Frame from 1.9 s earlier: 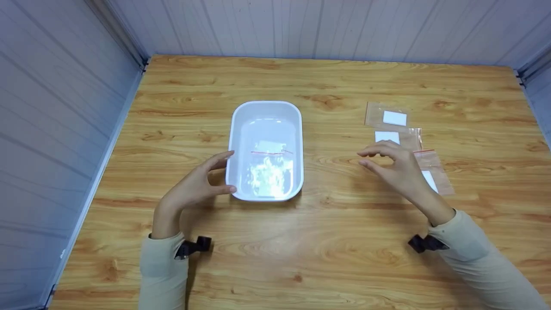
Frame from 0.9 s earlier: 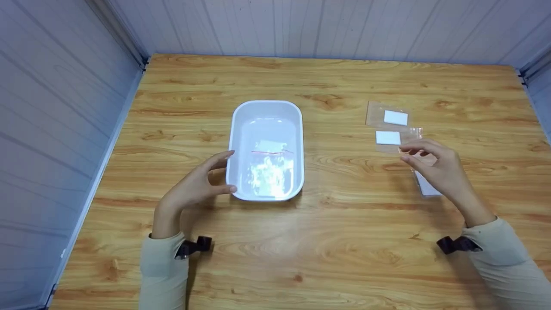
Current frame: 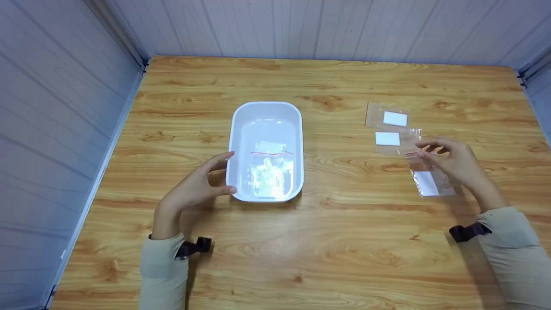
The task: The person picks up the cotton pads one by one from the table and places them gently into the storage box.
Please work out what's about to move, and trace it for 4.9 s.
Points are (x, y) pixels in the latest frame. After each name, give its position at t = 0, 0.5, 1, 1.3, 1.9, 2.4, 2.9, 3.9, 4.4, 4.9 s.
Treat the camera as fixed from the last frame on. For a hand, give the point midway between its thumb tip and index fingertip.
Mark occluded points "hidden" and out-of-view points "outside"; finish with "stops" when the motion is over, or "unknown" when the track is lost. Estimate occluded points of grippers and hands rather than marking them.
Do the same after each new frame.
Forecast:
cotton pad in clear zip bag: (426, 177) (426, 177) (426, 177) (426, 177) (422, 175) (425, 177) (425, 178) (415, 176) (398, 168) (382, 160)
right hand: (414, 147) (423, 150) (423, 153) (422, 155) (422, 156) (427, 156) (431, 159) (427, 158) (416, 150) (401, 140)

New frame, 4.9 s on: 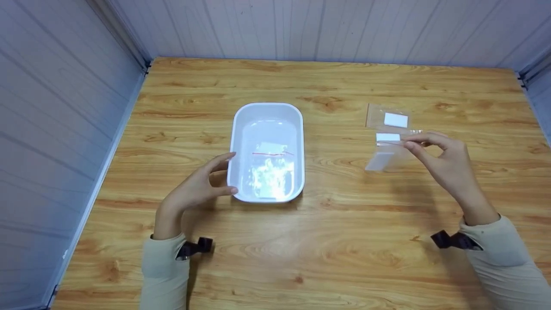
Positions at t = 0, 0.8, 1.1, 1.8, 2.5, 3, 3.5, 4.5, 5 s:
cotton pad in clear zip bag: (383, 158) (346, 150) (328, 148) (295, 145) (275, 138) (268, 140) stops
right hand: (402, 141) (363, 134) (346, 131) (309, 125) (284, 116) (272, 119) (269, 124) (274, 118) (284, 121)

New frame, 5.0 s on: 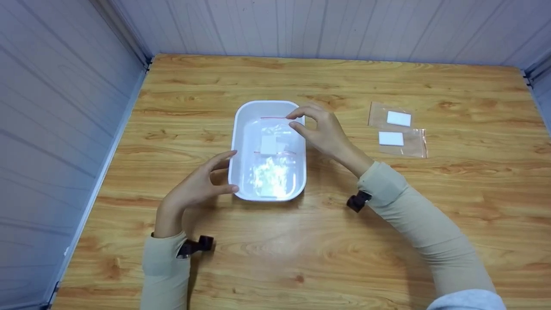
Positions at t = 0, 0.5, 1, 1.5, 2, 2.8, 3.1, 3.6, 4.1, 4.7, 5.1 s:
right hand: (286, 119) (303, 124) (326, 127) (348, 130) (372, 133) (413, 137) (417, 140) (420, 145) (416, 148) stops

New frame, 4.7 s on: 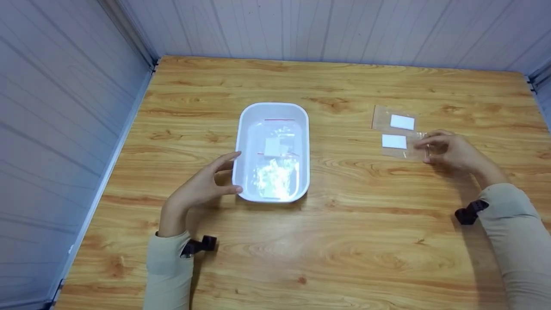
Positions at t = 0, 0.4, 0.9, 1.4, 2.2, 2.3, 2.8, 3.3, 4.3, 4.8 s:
cotton pad in clear zip bag: (401, 143) (401, 143) (400, 143) (398, 140) (395, 135) (393, 134) (387, 132) (371, 131) (321, 138) (296, 141)
right hand: (417, 153) (415, 151) (413, 147) (414, 146) (411, 141) (410, 141) (404, 139) (386, 141) (336, 145) (314, 148)

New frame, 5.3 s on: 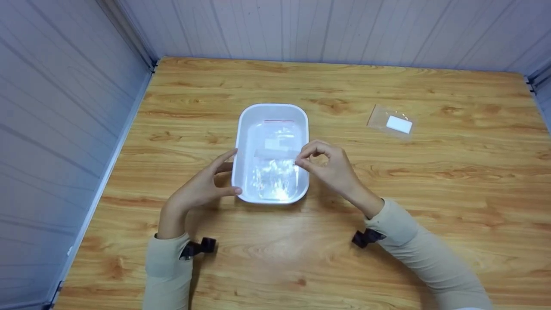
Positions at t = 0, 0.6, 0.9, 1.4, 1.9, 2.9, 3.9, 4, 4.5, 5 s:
cotton pad in clear zip bag: (277, 155) (267, 165) (267, 162) (271, 158) stops
right hand: (295, 160) (284, 167) (283, 166) (286, 160) (304, 143) (345, 117) (377, 103) (378, 103) (376, 105) (374, 109)

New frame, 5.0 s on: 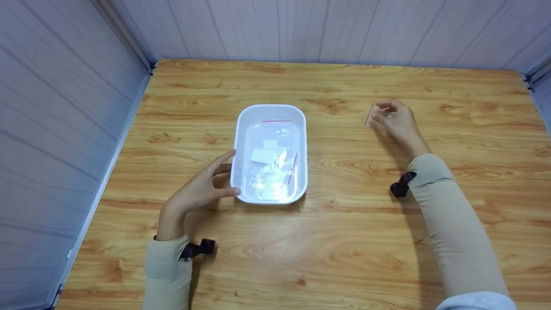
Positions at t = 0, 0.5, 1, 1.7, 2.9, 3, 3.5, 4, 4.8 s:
cotton pad in clear zip bag: (374, 118) (373, 117) (373, 116) (371, 114) (375, 115) (375, 115) (373, 113) (371, 110) (363, 115)

